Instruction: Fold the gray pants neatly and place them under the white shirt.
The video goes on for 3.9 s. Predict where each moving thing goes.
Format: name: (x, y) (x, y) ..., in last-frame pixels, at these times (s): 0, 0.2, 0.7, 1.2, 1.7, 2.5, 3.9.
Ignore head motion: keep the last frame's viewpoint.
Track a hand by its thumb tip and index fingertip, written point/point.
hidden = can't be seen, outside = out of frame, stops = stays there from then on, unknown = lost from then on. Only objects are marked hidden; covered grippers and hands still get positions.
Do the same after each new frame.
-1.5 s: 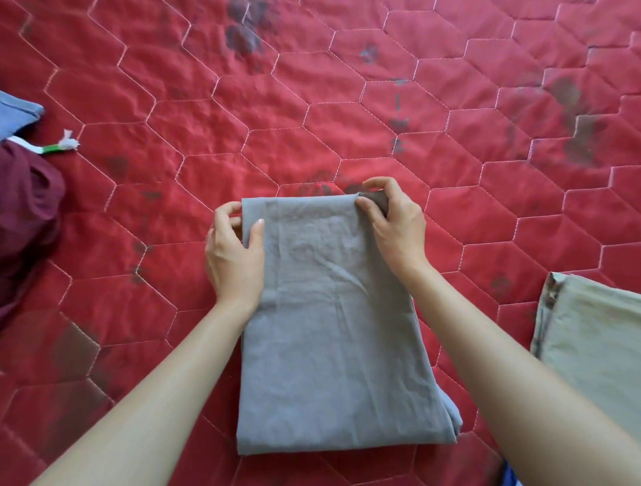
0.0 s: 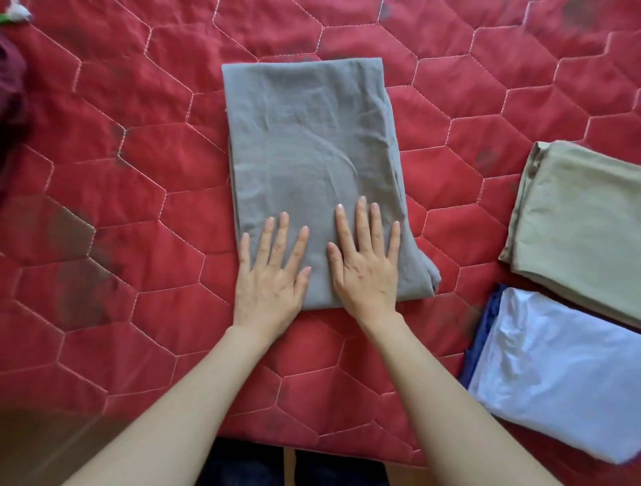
gray pants: (316, 185) (316, 189) (311, 221) (311, 243) (319, 255) (313, 255) (488, 228)
left hand: (304, 267)/(299, 228) (309, 234)/(307, 195) (332, 100)/(341, 64) (231, 184)/(220, 149) (242, 286)/(210, 245) (247, 246)/(228, 193) (625, 195)/(640, 154)
right hand: (333, 241)/(343, 207) (342, 237)/(357, 203) (375, 207)/(401, 179) (349, 188)/(340, 160) (384, 241)/(395, 209) (418, 262)/(442, 225) outside

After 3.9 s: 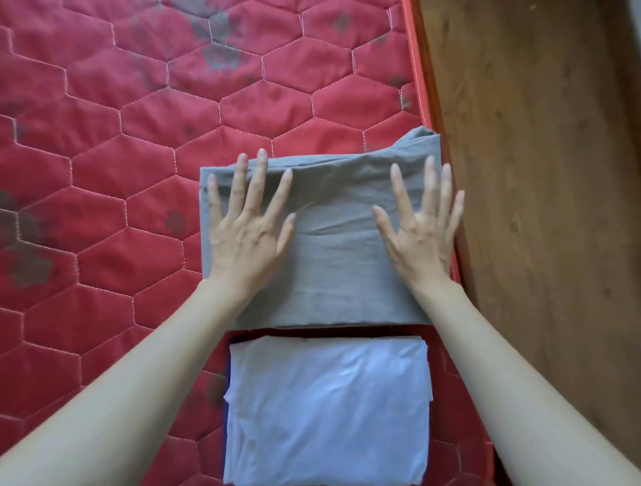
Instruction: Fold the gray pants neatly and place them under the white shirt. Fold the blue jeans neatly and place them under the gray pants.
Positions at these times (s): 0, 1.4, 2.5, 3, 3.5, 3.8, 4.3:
gray pants: (325, 240) (265, 251) stops
left hand: (288, 215)/(283, 171) outside outside unknown
right hand: (380, 205)/(399, 169) outside outside unknown

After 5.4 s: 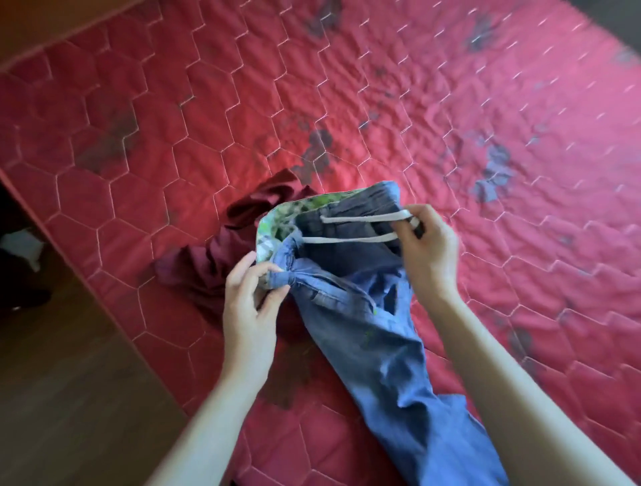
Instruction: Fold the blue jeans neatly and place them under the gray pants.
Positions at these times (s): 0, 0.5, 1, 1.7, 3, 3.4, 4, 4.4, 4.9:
blue jeans: (381, 351) (584, 453) (441, 356) (432, 359) (467, 376) (463, 374) (455, 372) (448, 367) (460, 365)
right hand: (399, 221)/(398, 216) outside (554, 333)/(586, 324) (544, 273)/(549, 269) (503, 352)/(515, 367) (520, 370)/(518, 381) (520, 339)/(528, 327) (546, 282)/(567, 275) (584, 274)/(580, 282)

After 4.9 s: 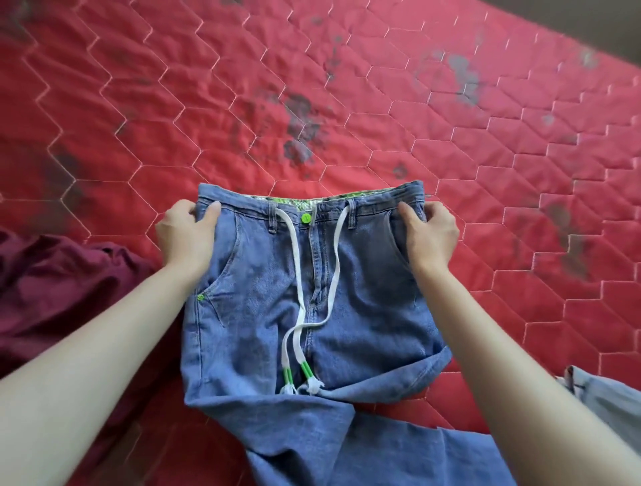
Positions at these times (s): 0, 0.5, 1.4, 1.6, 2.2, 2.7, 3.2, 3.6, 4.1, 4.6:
blue jeans: (311, 376) (341, 373) outside hidden hidden hidden hidden hidden hidden hidden
left hand: (212, 200)/(204, 220) (276, 243)/(269, 266) outside unknown
right hand: (405, 202)/(410, 211) (287, 272)/(274, 250) (400, 406)/(377, 342) outside unknown

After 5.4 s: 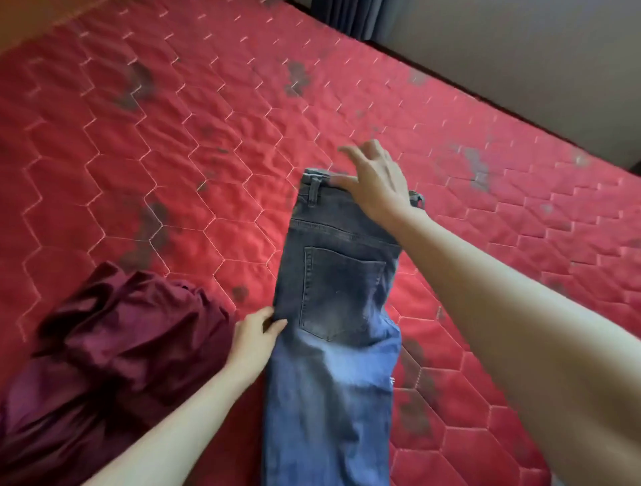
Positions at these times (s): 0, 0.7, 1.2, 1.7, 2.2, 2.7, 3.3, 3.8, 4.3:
blue jeans: (330, 371) (331, 386) (334, 394) (335, 411) (338, 410) (335, 411) (341, 417) stops
left hand: (280, 323)/(282, 317) (320, 366)/(313, 336) (321, 366)/(315, 332) (361, 355)/(364, 327) (386, 341)/(395, 318) (384, 343)/(394, 318) (390, 344)/(399, 318) (349, 326)/(355, 305) (322, 382)/(321, 349)
right hand: (330, 180)/(341, 153) (406, 354)/(410, 327) (402, 326)/(397, 320) (392, 356)/(391, 362) (386, 373)/(386, 370) (384, 379)/(379, 386) (387, 382)/(386, 399) (359, 348)/(367, 328) (373, 385)/(391, 362)

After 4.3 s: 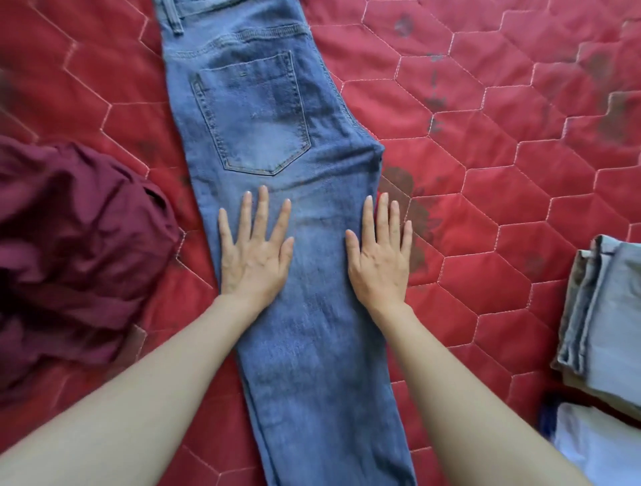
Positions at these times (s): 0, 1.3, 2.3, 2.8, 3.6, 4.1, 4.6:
blue jeans: (306, 271) (323, 395) (325, 453) (296, 303) (317, 394) (305, 376) (305, 376)
left hand: (288, 240)/(281, 204) outside outside outside outside outside (258, 393)/(218, 352)
right hand: (353, 232)/(374, 202) outside outside (322, 349)/(329, 307) outside outside (304, 361)/(315, 307)

